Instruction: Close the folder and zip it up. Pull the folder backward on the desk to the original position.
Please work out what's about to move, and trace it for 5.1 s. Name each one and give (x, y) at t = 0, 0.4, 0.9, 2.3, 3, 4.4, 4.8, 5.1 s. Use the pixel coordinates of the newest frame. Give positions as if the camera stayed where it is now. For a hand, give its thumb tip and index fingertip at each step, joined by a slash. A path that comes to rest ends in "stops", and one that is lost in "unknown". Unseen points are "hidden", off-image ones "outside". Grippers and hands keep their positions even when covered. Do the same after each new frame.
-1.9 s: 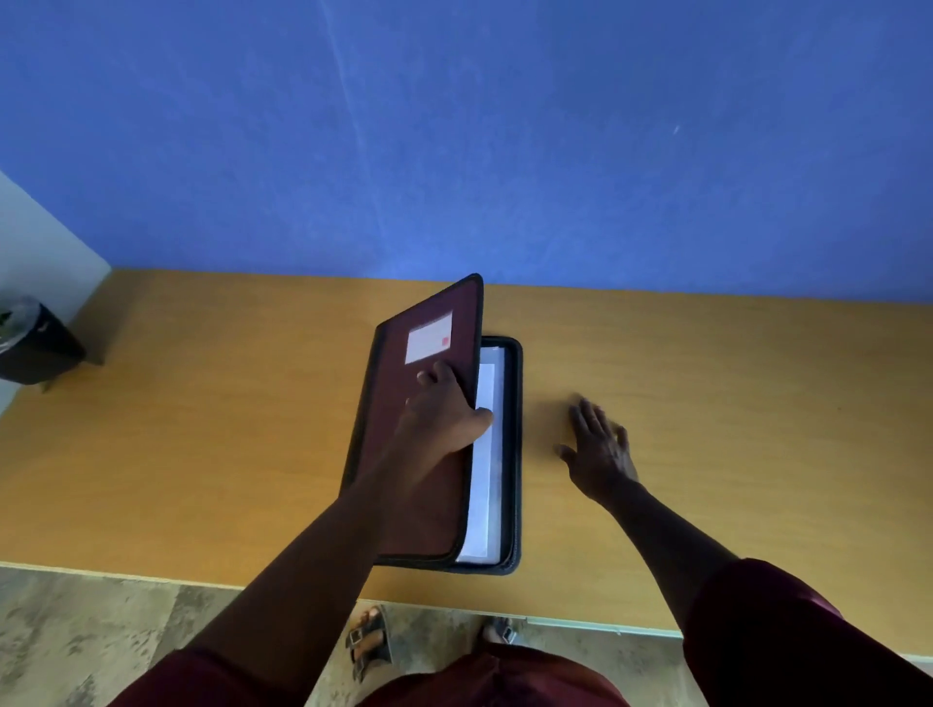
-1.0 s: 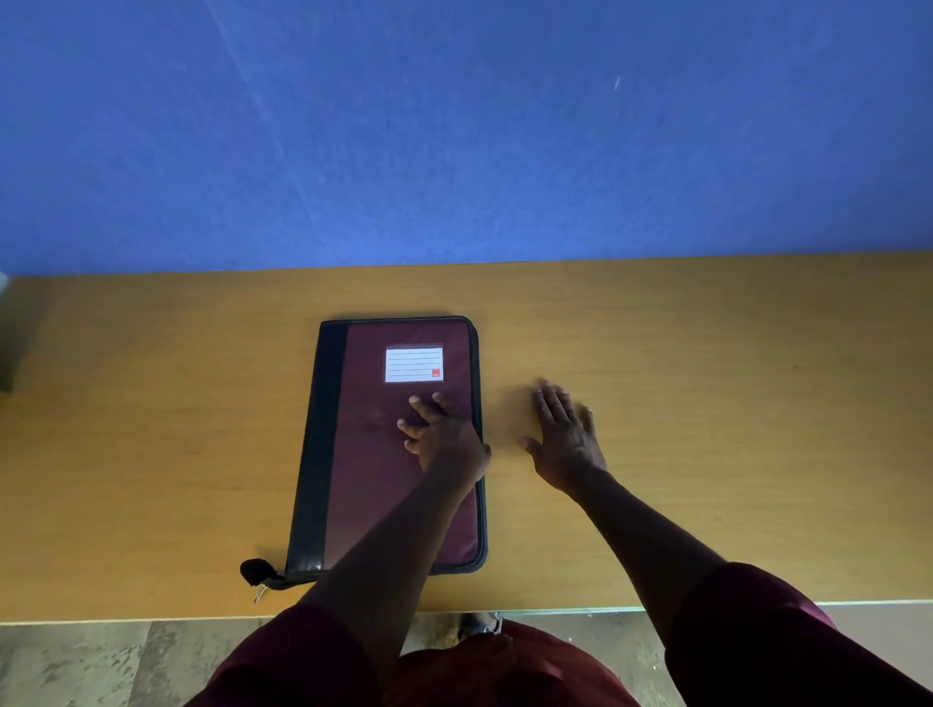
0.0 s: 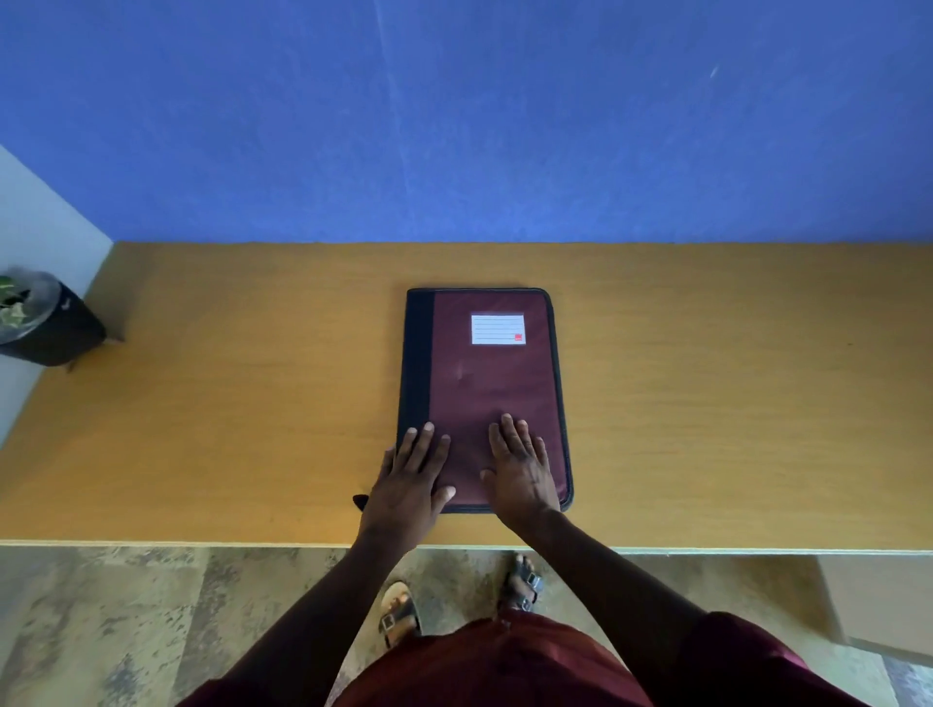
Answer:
left hand: (450, 488)/(440, 436) (386, 525)/(387, 470) (354, 518)/(368, 510) (355, 520)/(364, 513) (353, 511)/(361, 499) (428, 454)/(395, 412) (440, 450)/(395, 407) (442, 444)/(401, 409)
right hand: (484, 469)/(494, 421) (424, 510)/(430, 463) (375, 534)/(385, 524) (380, 521)/(383, 519) (459, 517)/(450, 524) (586, 482)/(579, 486) (581, 458)/(578, 461) (577, 442)/(576, 444)

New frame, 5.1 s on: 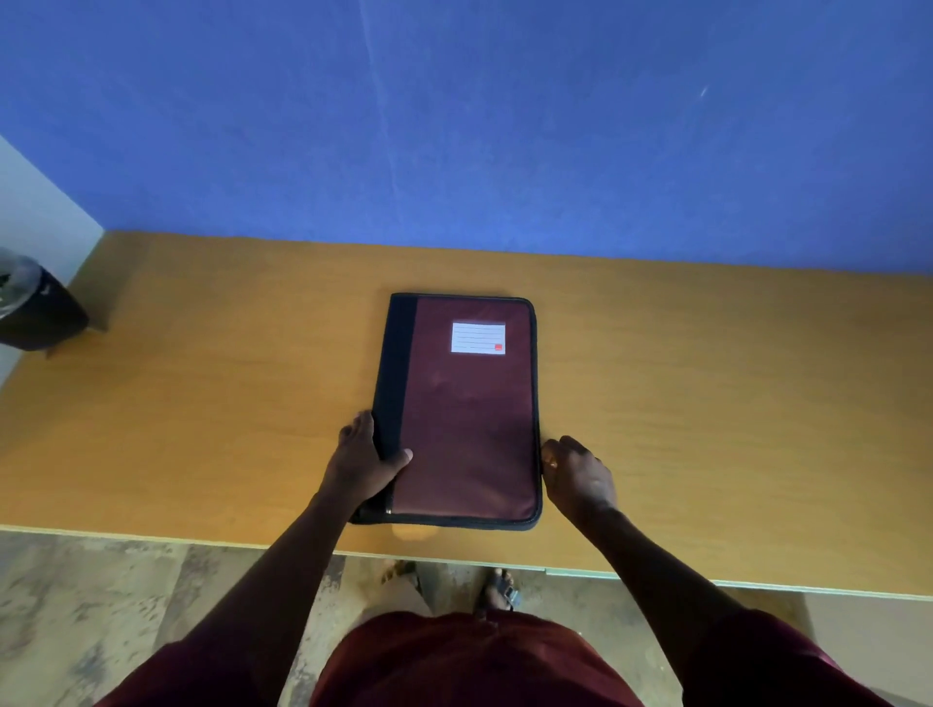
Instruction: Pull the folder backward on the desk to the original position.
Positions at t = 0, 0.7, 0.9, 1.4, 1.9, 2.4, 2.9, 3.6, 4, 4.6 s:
left hand: (410, 452)/(373, 414) (415, 388)/(373, 344) (411, 376)/(373, 331) (414, 349)/(380, 304) (420, 338)/(384, 297) (423, 327)/(386, 288) stops
right hand: (547, 459)/(547, 461) (546, 408)/(544, 412) (545, 395)/(544, 399) (542, 360)/(542, 361) (542, 314)/(540, 313) (536, 285)/(530, 284) (525, 277)/(515, 280) (512, 270)/(513, 266) (519, 276)/(518, 271) (528, 271)/(525, 268)

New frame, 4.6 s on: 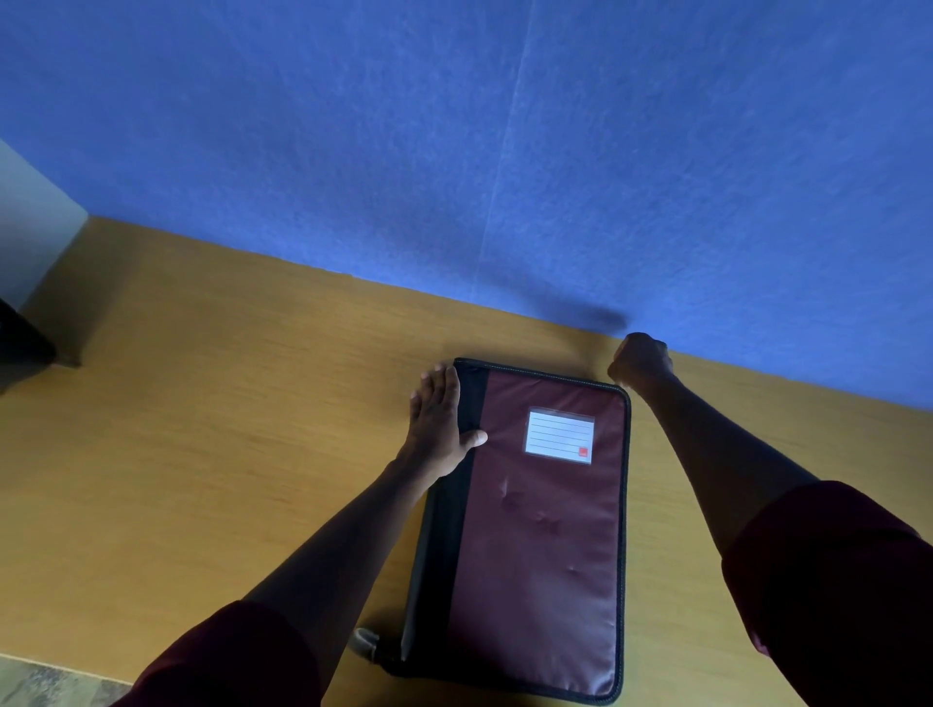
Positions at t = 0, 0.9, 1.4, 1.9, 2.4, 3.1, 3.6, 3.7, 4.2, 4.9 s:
maroon zip folder: (528, 518) (527, 517) (527, 517) (527, 516) (527, 518) (527, 520) (527, 523) (528, 524) (524, 523) (441, 484)
left hand: (485, 432)/(446, 366) (483, 432)/(446, 366) (484, 432)/(448, 365) (484, 431)/(447, 365) (485, 430)/(448, 366) (475, 477)/(441, 421) (482, 557)/(441, 485) (481, 565)/(435, 495) (481, 578)/(427, 506) (387, 529)/(338, 447)
right hand: (623, 373)/(619, 366) (637, 404)/(642, 401) (585, 367)/(582, 357) unknown

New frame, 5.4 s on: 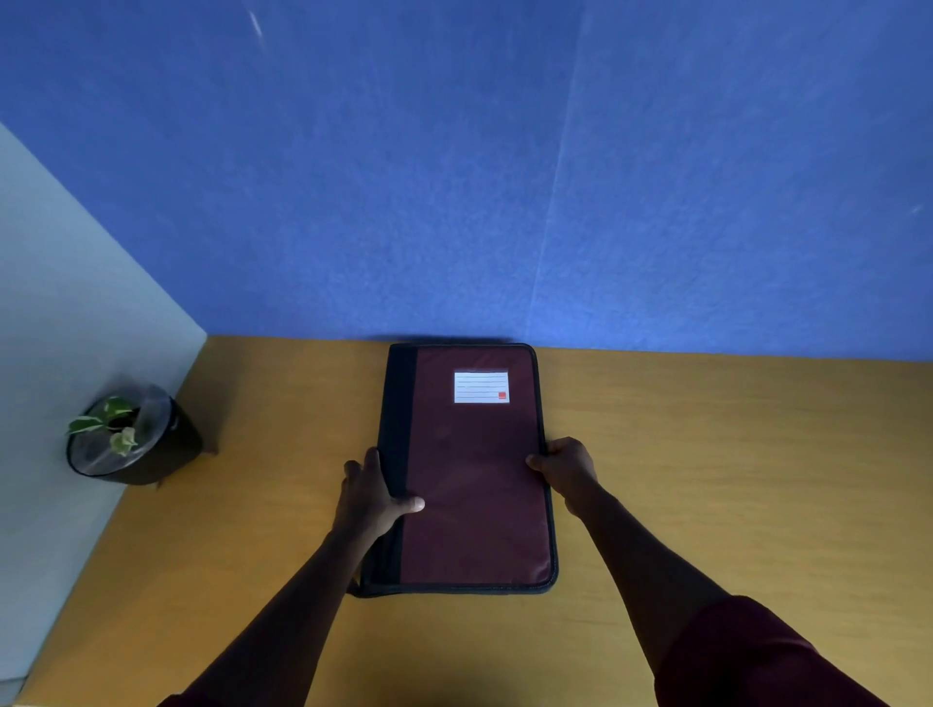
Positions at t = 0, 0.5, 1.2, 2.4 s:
left hand: (425, 501)/(375, 452) (412, 488)/(367, 440) (408, 477)/(364, 435) (422, 470)/(398, 426)
right hand: (527, 458)/(538, 454) (514, 450)/(526, 444) (516, 451)/(532, 435) (483, 458)/(516, 418)

